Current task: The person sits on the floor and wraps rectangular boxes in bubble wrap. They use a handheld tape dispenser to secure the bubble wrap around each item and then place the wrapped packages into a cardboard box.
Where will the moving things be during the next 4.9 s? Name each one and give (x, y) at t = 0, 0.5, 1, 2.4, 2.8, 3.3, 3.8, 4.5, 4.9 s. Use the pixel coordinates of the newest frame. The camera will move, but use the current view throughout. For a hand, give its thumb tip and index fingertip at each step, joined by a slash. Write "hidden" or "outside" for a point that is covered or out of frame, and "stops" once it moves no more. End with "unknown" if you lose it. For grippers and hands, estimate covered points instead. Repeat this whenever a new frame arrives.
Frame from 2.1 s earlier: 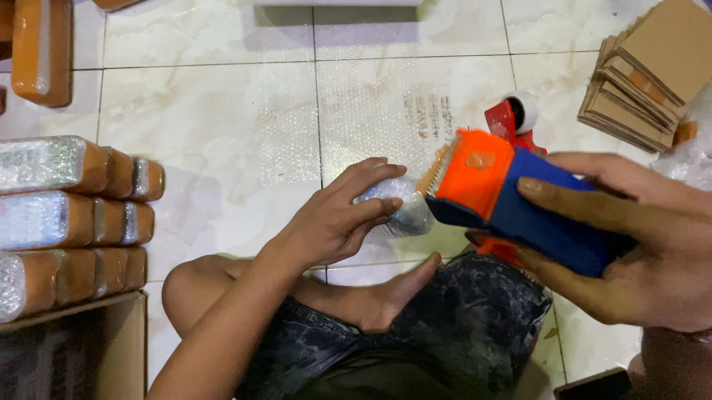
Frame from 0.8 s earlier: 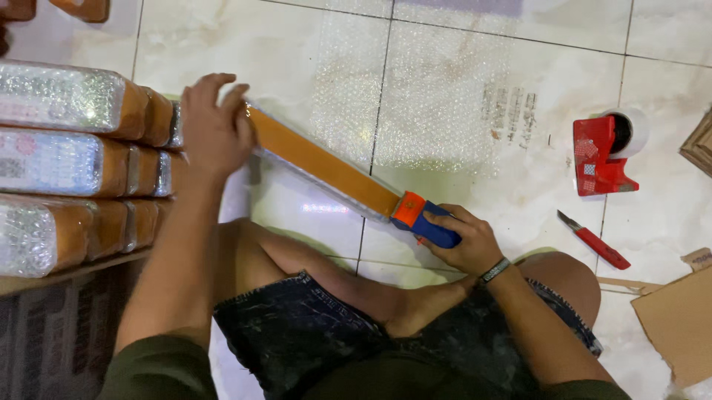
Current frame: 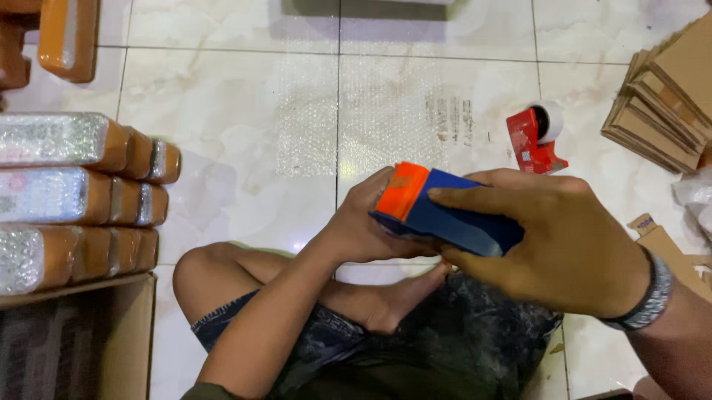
blue and orange handheld tape dispenser: (443, 211) (397, 214) (376, 208) (469, 241) (516, 240) (595, 310) hidden hidden hidden
bubble-wrapped box with brown tape: (384, 222) (348, 202) (286, 192) (383, 222) (354, 200) (309, 203) (298, 221) outside (23, 203)
left hand: (440, 253)/(428, 198) (372, 268)/(348, 165) (224, 158)/(237, 146) (412, 270)/(414, 211) (377, 236)/(375, 178) (329, 219)/(260, 164) (197, 262)/(87, 208) (252, 252)/(247, 249) (241, 258)/(232, 255)
right hand: (448, 264)/(434, 200) (398, 259)/(412, 226) (382, 240)/(383, 216) (477, 279)/(452, 239) (521, 273)/(496, 232) (599, 314)/(626, 313) (385, 286)/(371, 228) (28, 244)/(1, 188) (186, 229)/(166, 170)

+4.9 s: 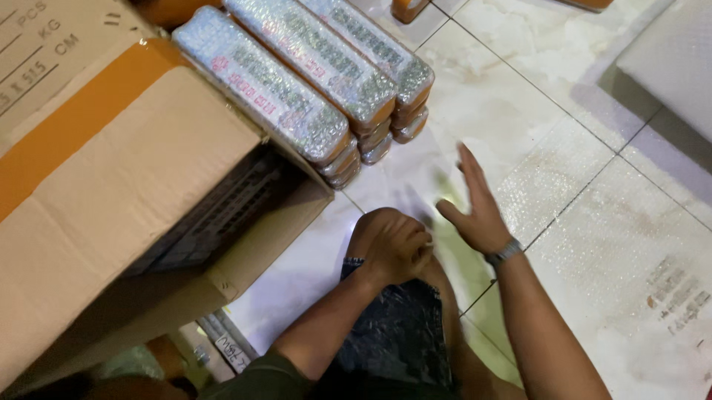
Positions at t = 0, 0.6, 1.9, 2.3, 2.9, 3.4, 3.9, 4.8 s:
long blue and white printed box: hidden (238, 206) (613, 352) outside (533, 273) (521, 289) (521, 287) (553, 261)
clear bubble wrap sheet: (584, 228) (584, 228) (584, 228) (584, 228) (584, 228) (580, 230) (571, 233) (602, 216)
large white bubble wrap roll: (671, 67) (671, 67) (671, 67) outside hidden hidden hidden hidden
left hand: (431, 253)/(427, 245) (219, 228)/(209, 195) (503, 337)/(525, 299) (489, 323)/(507, 293) (466, 320)/(483, 302) (476, 308)/(478, 309) (472, 308)/(471, 308) (541, 278)/(566, 271)
right hand: (440, 210)/(466, 155) outside (601, 380)/(617, 351) outside (534, 325)/(541, 285) (519, 328)/(523, 294) (512, 319)/(520, 291) (564, 278)/(562, 265)

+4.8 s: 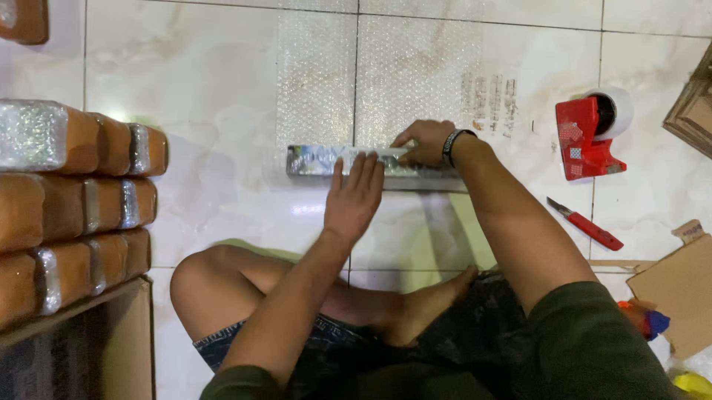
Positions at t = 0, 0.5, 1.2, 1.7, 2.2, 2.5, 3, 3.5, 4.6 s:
long blue and white printed box: (373, 162) (377, 159) (363, 211) (377, 177) (373, 194) (377, 234) (377, 180) (372, 208) (371, 226)
red utility knife: (586, 224) (586, 224) (586, 224) (586, 224) (586, 224) (586, 224) (586, 224) (555, 194) (426, 183)
clear bubble wrap sheet: (376, 89) (373, 71) (372, 113) (372, 83) (371, 91) (382, 116) (376, 84) (388, 100) (388, 100)
left hand: (369, 190)/(379, 168) (371, 185)/(369, 143) (324, 255)/(303, 200) (363, 222)/(359, 152) (381, 188)/(366, 161) (349, 190)/(331, 164) (388, 207)/(384, 160) (390, 236)/(383, 187) (283, 204)/(288, 162)
right hand: (397, 165)/(389, 153) (414, 192)/(420, 141) (417, 253)/(415, 197) (420, 191)/(414, 156) (404, 226)/(387, 175) (407, 270)/(384, 212) (474, 159)/(483, 131) (549, 199)/(550, 194) (433, 195)/(425, 195)

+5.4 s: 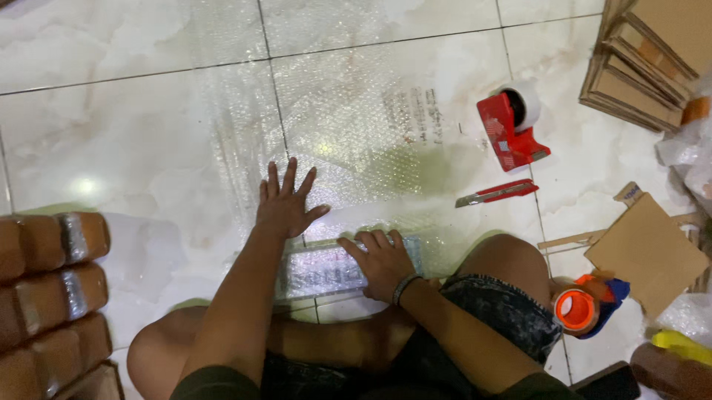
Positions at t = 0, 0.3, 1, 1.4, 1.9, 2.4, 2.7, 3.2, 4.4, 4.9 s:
long blue and white printed box: (347, 268) (340, 266) (337, 268) (347, 220) (345, 226) (341, 235) (341, 236) (343, 231) (361, 286) (382, 285)
left hand: (329, 215)/(313, 179) (302, 223)/(276, 194) (325, 254)/(319, 252) (349, 262)/(353, 228) (355, 258)/(358, 237) (355, 258)/(358, 238) (355, 257)/(354, 247) (359, 267)/(355, 263) (357, 347)/(291, 311) (403, 357)/(412, 329)
right hand: (366, 295)/(340, 246) (371, 299)/(343, 249) (349, 281)/(343, 252) (446, 180)/(457, 166) (523, 145)/(534, 153) (536, 176)/(540, 182) (359, 229)/(369, 228) (365, 251)/(332, 216) (386, 305)/(430, 259) (413, 322)/(407, 313)

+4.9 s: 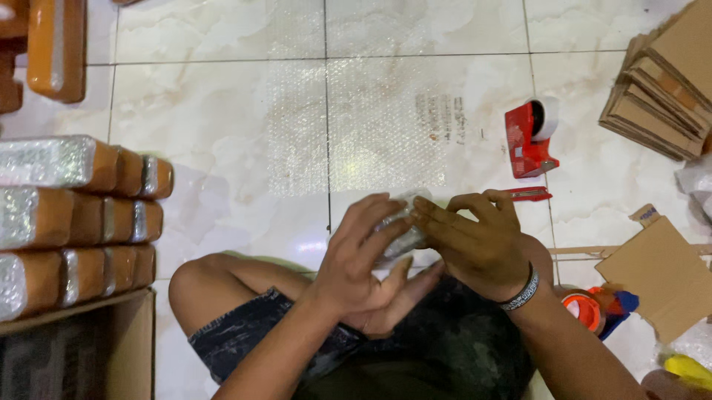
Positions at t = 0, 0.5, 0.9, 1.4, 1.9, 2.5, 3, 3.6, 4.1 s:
long blue and white printed box: (398, 228) (409, 227) (399, 227) (405, 249) (384, 260) (356, 231) (376, 258) (406, 273) (401, 243)
left hand: (408, 254)/(418, 231) (420, 265)/(411, 250) (408, 263)/(397, 253) (416, 282)/(410, 263) (414, 299)/(406, 291) (367, 279)/(307, 224) (325, 292)/(324, 221) (405, 295)/(391, 236) (396, 282)/(364, 241)
right hand: (419, 239)/(416, 229) (568, 157)/(562, 161) (557, 166)/(560, 170) (555, 188)/(560, 194) (422, 275)/(428, 291) (361, 279)/(383, 237) (417, 248)/(387, 224) (396, 326)/(419, 292) (428, 282)/(443, 253)

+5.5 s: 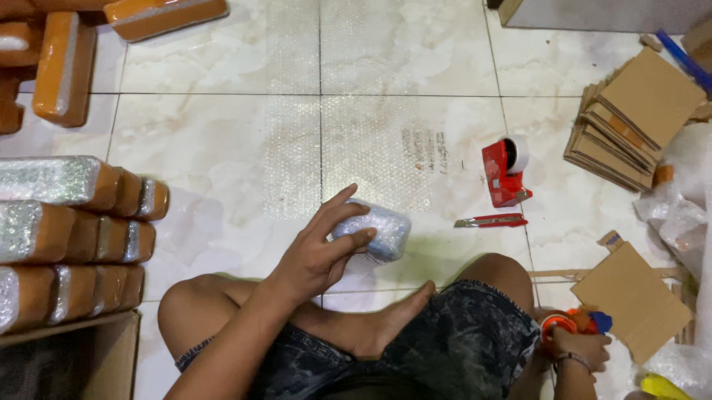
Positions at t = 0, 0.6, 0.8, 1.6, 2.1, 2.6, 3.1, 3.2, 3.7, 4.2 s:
blue and orange handheld tape dispenser: (573, 328) (576, 239) (511, 231) (369, 231) (383, 258) (393, 255) (405, 252) (445, 255) (360, 249) (384, 265)
long blue and white printed box: (372, 231) (385, 231) (385, 233) (313, 212) (266, 213) (275, 230) (351, 249) (352, 242) (295, 230) (274, 226)
left hand: (361, 248)/(373, 238) (371, 245)/(381, 239) (373, 243)/(382, 238) (343, 267)/(328, 173) (184, 185)/(206, 173) (364, 272)/(369, 237) (392, 294)/(382, 236) (372, 285)/(367, 219) (322, 272)/(300, 191) (196, 195)/(210, 184)
right hand: (553, 330)/(607, 340) (566, 271)/(596, 218) (509, 276)/(504, 214) (366, 264)/(371, 235) (384, 277)/(381, 258) (400, 285)/(391, 253) (408, 302)/(391, 247) (445, 309)/(427, 251) (355, 277)/(353, 250) (388, 283)/(381, 263)

